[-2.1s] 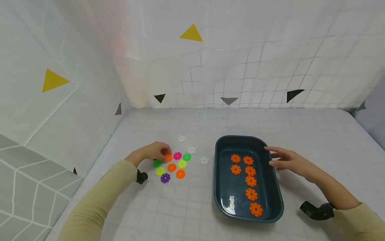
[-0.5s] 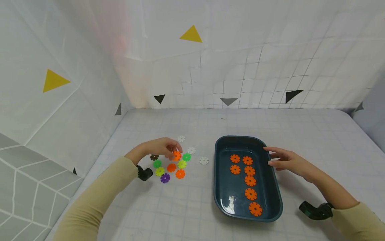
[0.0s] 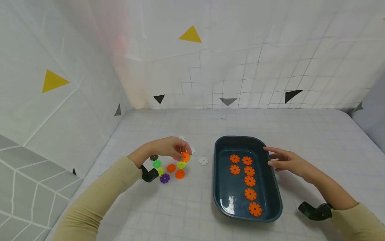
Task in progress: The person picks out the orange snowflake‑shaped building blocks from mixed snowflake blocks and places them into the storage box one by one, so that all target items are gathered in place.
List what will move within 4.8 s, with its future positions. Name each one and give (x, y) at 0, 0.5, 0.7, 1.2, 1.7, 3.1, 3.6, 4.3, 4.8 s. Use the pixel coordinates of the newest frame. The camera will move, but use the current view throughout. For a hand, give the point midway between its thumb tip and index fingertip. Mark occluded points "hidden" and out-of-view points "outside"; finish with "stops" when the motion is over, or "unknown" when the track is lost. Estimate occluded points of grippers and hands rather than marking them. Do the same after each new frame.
orange snowflake block: (185, 157) (196, 158) (199, 160) (218, 164) (235, 168) (240, 178) (234, 182) (235, 183) (236, 179)
left hand: (190, 158) (201, 159) (205, 161) (224, 166) (241, 169) (247, 177) (241, 179) (240, 186) (242, 182)

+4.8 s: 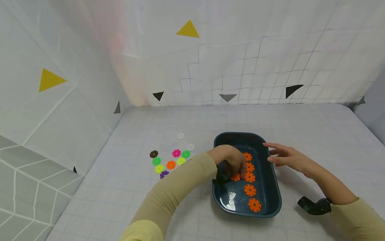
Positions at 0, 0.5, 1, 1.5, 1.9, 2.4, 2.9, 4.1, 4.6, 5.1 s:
orange snowflake block: (171, 165) (171, 165) (171, 165) (171, 165) (171, 165) (171, 165) (170, 165) (177, 161) (184, 157) (196, 156)
left hand: (242, 179) (243, 171) (224, 153) (193, 144) (182, 148) (177, 161) (176, 166) (181, 161) (189, 157) (201, 156)

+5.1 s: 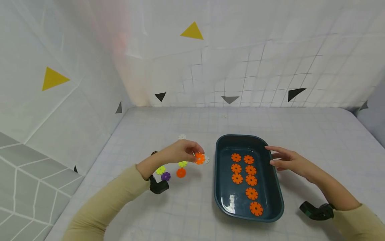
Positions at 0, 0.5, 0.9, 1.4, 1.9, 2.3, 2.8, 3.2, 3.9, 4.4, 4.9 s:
orange snowflake block: (199, 158) (213, 163) (221, 166) (231, 170) (237, 172) (239, 175) (246, 178) (248, 177) (239, 188) (237, 190) (236, 191)
left hand: (204, 158) (217, 162) (226, 165) (236, 169) (242, 173) (244, 175) (252, 177) (254, 176) (246, 188) (244, 187) (247, 181)
right hand: (272, 154) (271, 153) (270, 153) (258, 148) (255, 146) stops

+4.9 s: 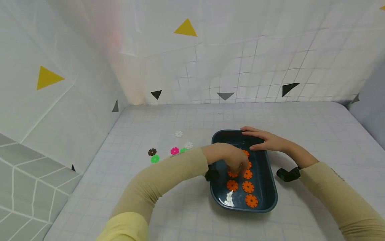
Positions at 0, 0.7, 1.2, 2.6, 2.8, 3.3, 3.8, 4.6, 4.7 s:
orange snowflake block: (177, 168) (177, 168) (177, 168) (178, 169) (178, 169) (179, 168) (182, 167) (194, 164) (196, 164)
left hand: (242, 175) (211, 143) (202, 153) (183, 171) (184, 171) (184, 170) (188, 165) (199, 164) (202, 164)

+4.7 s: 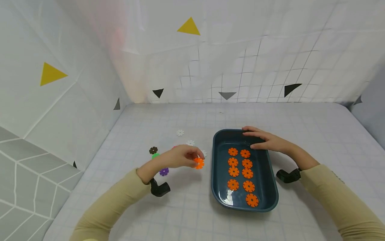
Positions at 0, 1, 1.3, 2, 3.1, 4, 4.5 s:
orange snowflake block: (199, 163) (220, 169) (228, 173) (235, 186) (236, 194) (233, 199) (232, 199)
left hand: (204, 163) (226, 170) (234, 174) (240, 186) (242, 193) (238, 193) (237, 191)

